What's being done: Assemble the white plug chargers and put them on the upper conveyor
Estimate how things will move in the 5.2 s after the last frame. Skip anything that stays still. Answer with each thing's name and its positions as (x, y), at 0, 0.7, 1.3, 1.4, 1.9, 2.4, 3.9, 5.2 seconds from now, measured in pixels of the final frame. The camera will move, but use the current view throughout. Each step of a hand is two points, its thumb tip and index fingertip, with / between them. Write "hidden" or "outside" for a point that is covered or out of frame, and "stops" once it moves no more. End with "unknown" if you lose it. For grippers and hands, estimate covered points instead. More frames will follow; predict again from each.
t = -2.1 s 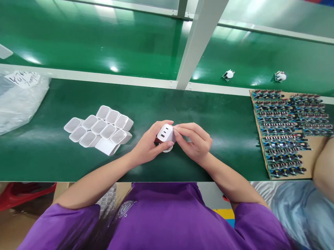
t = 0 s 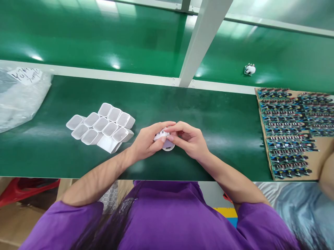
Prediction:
white charger shell: (162, 136) (161, 136) (151, 130) (152, 132) (160, 150) (155, 150) (151, 139) (156, 58)
round white plastic tool: (168, 145) (168, 145) (167, 144) (165, 147) (180, 134) (178, 137) hidden (195, 127)
left hand: (166, 135)/(175, 125) (167, 139)/(171, 129) (154, 118)/(156, 110) (156, 120)/(158, 112) (168, 133)/(169, 125) (169, 135)/(171, 127) (166, 135)/(167, 133) (152, 110)/(157, 108)
right hand: (168, 137)/(164, 132) (167, 141)/(163, 137) (164, 150)/(167, 141) (164, 151)/(164, 143) (177, 130)/(175, 126) (177, 134)/(171, 130) (171, 136)/(167, 132) (159, 57)/(161, 51)

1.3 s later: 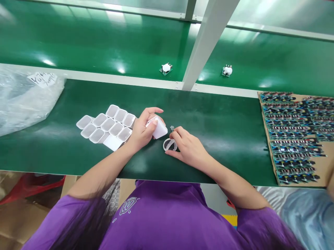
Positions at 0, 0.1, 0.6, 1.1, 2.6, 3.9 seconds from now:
white charger shell: (158, 128) (159, 129) (166, 144) (162, 144) (157, 137) (161, 63)
round white plastic tool: (170, 145) (168, 148) (183, 135) (181, 138) hidden (197, 128)
left hand: (159, 119)/(160, 112) (160, 121)/(162, 114) (171, 134)/(172, 126) (172, 136)/(174, 128) (170, 136)/(170, 134) (157, 112)/(161, 110)
right hand: (166, 151)/(170, 142) (167, 152)/(167, 143) (180, 131)/(178, 127) (180, 135)/(174, 130) (174, 136)/(170, 133) (164, 63)/(166, 56)

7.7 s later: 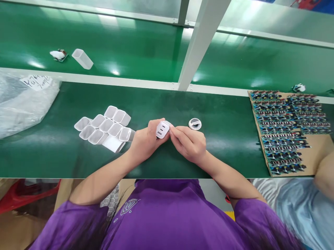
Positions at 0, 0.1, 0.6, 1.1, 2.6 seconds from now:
white charger shell: (163, 130) (162, 128) (159, 128) (158, 124) (164, 137)
round white plastic tool: (195, 124) (195, 124) (195, 124) (195, 124) (179, 129)
left hand: (170, 131)/(162, 120) (169, 130)/(161, 119) (160, 126)/(162, 116) (157, 122)/(160, 118) (167, 128)/(171, 131)
right hand: (173, 131)/(168, 129) (172, 130)/(166, 128) (170, 134)/(161, 127) (164, 136)/(157, 123) (170, 127)/(172, 122)

